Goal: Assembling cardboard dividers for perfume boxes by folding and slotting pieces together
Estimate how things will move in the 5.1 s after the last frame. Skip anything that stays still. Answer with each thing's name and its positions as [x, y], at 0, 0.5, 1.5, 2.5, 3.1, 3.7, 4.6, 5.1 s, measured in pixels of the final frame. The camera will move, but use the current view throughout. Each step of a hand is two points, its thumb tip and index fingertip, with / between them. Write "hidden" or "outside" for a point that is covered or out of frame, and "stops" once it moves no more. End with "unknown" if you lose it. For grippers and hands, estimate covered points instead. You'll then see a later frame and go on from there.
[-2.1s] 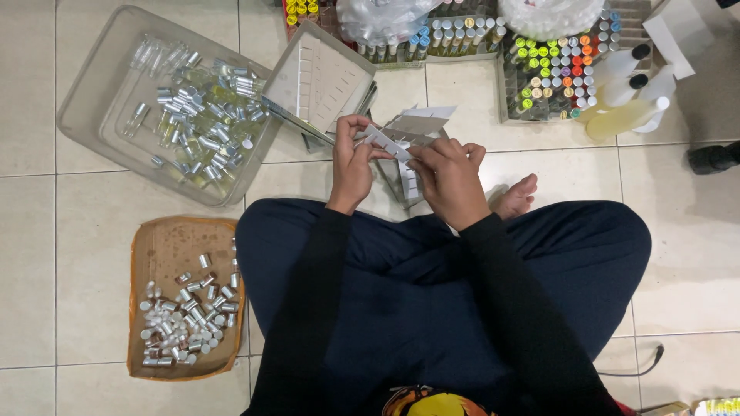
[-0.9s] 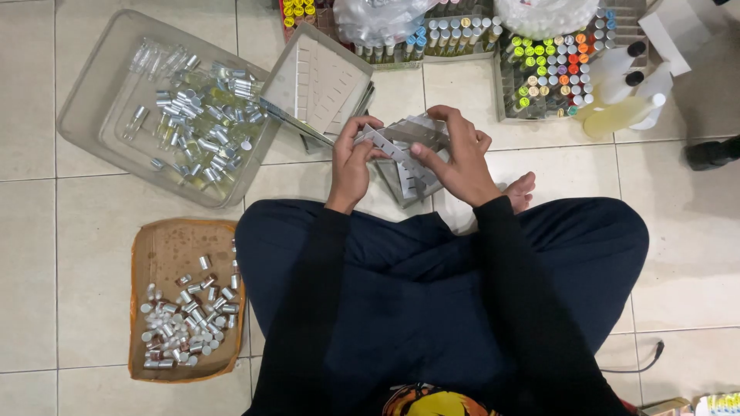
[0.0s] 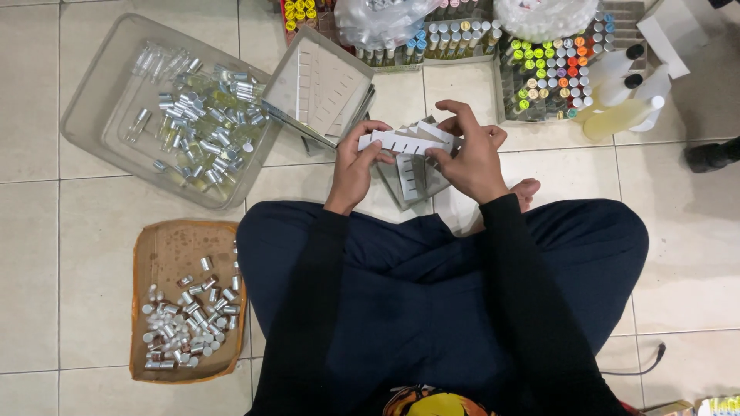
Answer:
slotted cardboard divider assembly: [407, 140] [404, 128] [400, 122] [403, 127] [408, 128] [406, 133] [416, 135] [412, 137]
single slotted cardboard strip: [407, 177] [407, 177] [407, 166] [384, 135] [384, 133] [383, 138] [389, 141] hidden
left hand: [375, 141]/[385, 128] [365, 136]/[373, 121] [362, 136]/[370, 117] [368, 144]/[378, 117] [370, 144]/[379, 117] [369, 147]/[374, 114] [377, 135]/[387, 127] [367, 128]/[379, 122]
right hand: [429, 156]/[440, 109] [445, 156]/[444, 152] [411, 175]/[416, 168] [412, 154]/[391, 128] [412, 153]/[395, 129] [415, 157]/[390, 132] [401, 166]/[380, 149] [436, 123]/[439, 91]

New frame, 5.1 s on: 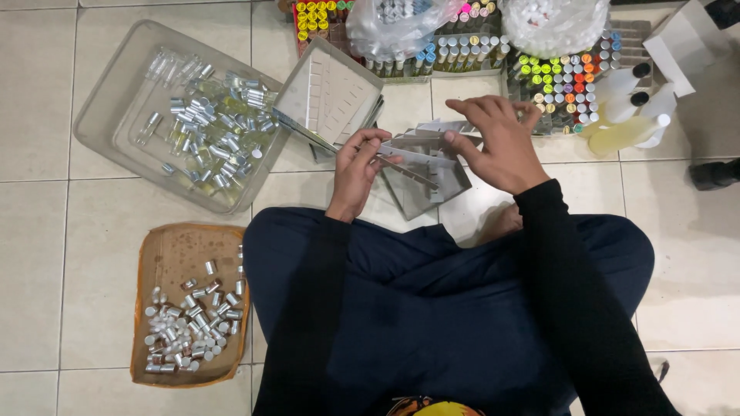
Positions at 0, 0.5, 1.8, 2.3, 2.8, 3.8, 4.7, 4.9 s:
slotted cardboard divider assembly: [421, 148] [415, 153] [406, 136] [394, 133] [392, 134] [391, 134] [396, 132] [400, 135]
bunch of loose slotted cardboard strips: [437, 179] [437, 179] [436, 157] [422, 157] [409, 159] [408, 155] [478, 142] [496, 147]
left hand: [377, 138]/[388, 133] [385, 141]/[383, 133] [357, 131]/[358, 125] [355, 131]/[356, 124] [353, 131]/[355, 124] [351, 130]/[353, 124] [354, 130]/[357, 125] [357, 132]/[359, 126]
right hand: [445, 135]/[449, 104] [445, 149]/[444, 149] [421, 169]/[448, 163] [429, 172]/[431, 161] [398, 180]/[422, 170] [399, 179]/[414, 175] [473, 159]/[485, 146] [498, 160]/[508, 148]

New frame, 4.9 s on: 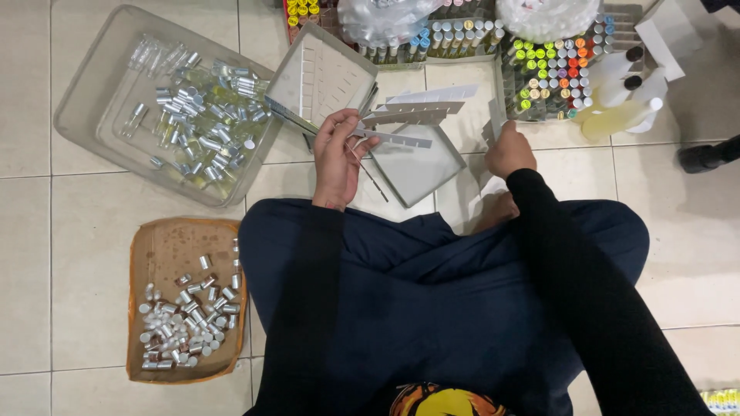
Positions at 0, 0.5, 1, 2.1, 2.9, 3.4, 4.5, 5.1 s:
slotted cardboard divider assembly: [398, 122] [409, 134] [415, 149] [419, 150] [424, 151] [414, 164] [411, 165] [404, 170]
shallow gray cardboard box: [416, 159] [416, 159] [416, 159] [450, 99] [465, 90] stops
bunch of loose slotted cardboard strips: [496, 133] [529, 138] stops
left hand: [354, 120]/[355, 114] [367, 125]/[368, 120] [382, 131]/[383, 125] [375, 135]/[378, 130] [386, 134]/[389, 130] [385, 146]/[388, 141] [403, 149]/[374, 141] [395, 140]/[369, 136]
right hand: [495, 148]/[504, 135] [504, 92]/[511, 86] [451, 143]/[440, 132] [489, 107]/[491, 108] [451, 134]/[442, 140] [434, 153]/[419, 150] [432, 177]/[430, 171] [417, 182]/[420, 177]

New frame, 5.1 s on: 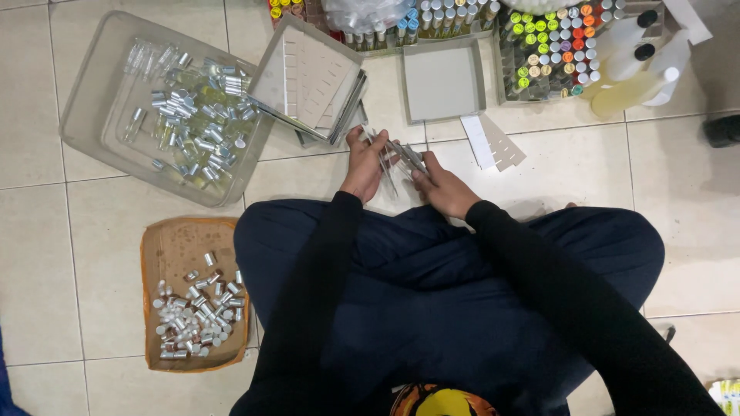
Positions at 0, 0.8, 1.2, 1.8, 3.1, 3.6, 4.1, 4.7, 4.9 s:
left hand: [385, 129]/[361, 126] [397, 133]/[358, 116] [409, 142]/[382, 111] [406, 144]/[403, 103] [387, 126]/[393, 107] [388, 128]/[395, 109] [391, 129]/[395, 112] [397, 133]/[397, 115] [397, 133]/[397, 116]
right hand: [408, 173]/[413, 166] [402, 179]/[404, 152] [401, 176]/[409, 142] [409, 165]/[417, 168] [410, 164]/[409, 152] [408, 171]/[406, 149] [412, 168]/[409, 152] [415, 160]/[413, 150] [415, 158]/[413, 149]

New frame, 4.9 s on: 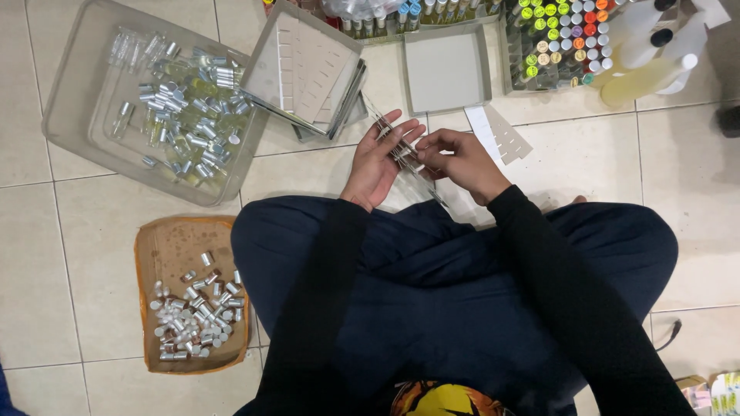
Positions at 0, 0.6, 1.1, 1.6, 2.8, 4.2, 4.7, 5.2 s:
slotted cardboard divider assembly: [405, 153] [406, 151] [408, 150] [408, 144] [402, 143] [400, 122] [400, 120] [400, 131]
shallow gray cardboard box: [446, 70] [446, 70] [446, 70] [446, 70] [434, 95] [410, 137] stops
left hand: [399, 131]/[399, 112] [402, 128]/[400, 109] [403, 127]/[404, 107] [403, 127]/[405, 107] [396, 123]/[394, 103] [403, 113]/[399, 102] [400, 112]/[398, 101] [386, 139]/[375, 127]
right hand: [418, 157]/[416, 147] [417, 157]/[417, 142] [424, 153]/[419, 142] [426, 147]/[428, 134] [435, 137]/[432, 135] [423, 156]/[408, 125] [424, 153]/[409, 127] [435, 160]/[420, 139]

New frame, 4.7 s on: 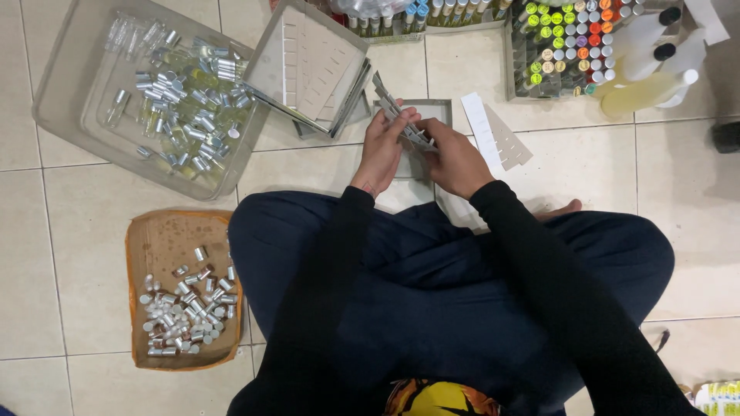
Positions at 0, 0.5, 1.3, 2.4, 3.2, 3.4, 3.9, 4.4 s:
slotted cardboard divider assembly: [405, 120] [404, 131] [393, 139] [404, 144] stops
left hand: [405, 112]/[403, 101] [390, 139]/[378, 126] [380, 167]/[367, 122] [401, 161]/[368, 121] [399, 161]/[388, 129] stops
right hand: [428, 154]/[414, 128] [438, 161]/[424, 140] [426, 168]/[410, 147] [455, 183]/[443, 154] [439, 162]/[441, 169] [433, 161]/[433, 159] [425, 149]/[425, 151] [409, 139]/[409, 142]

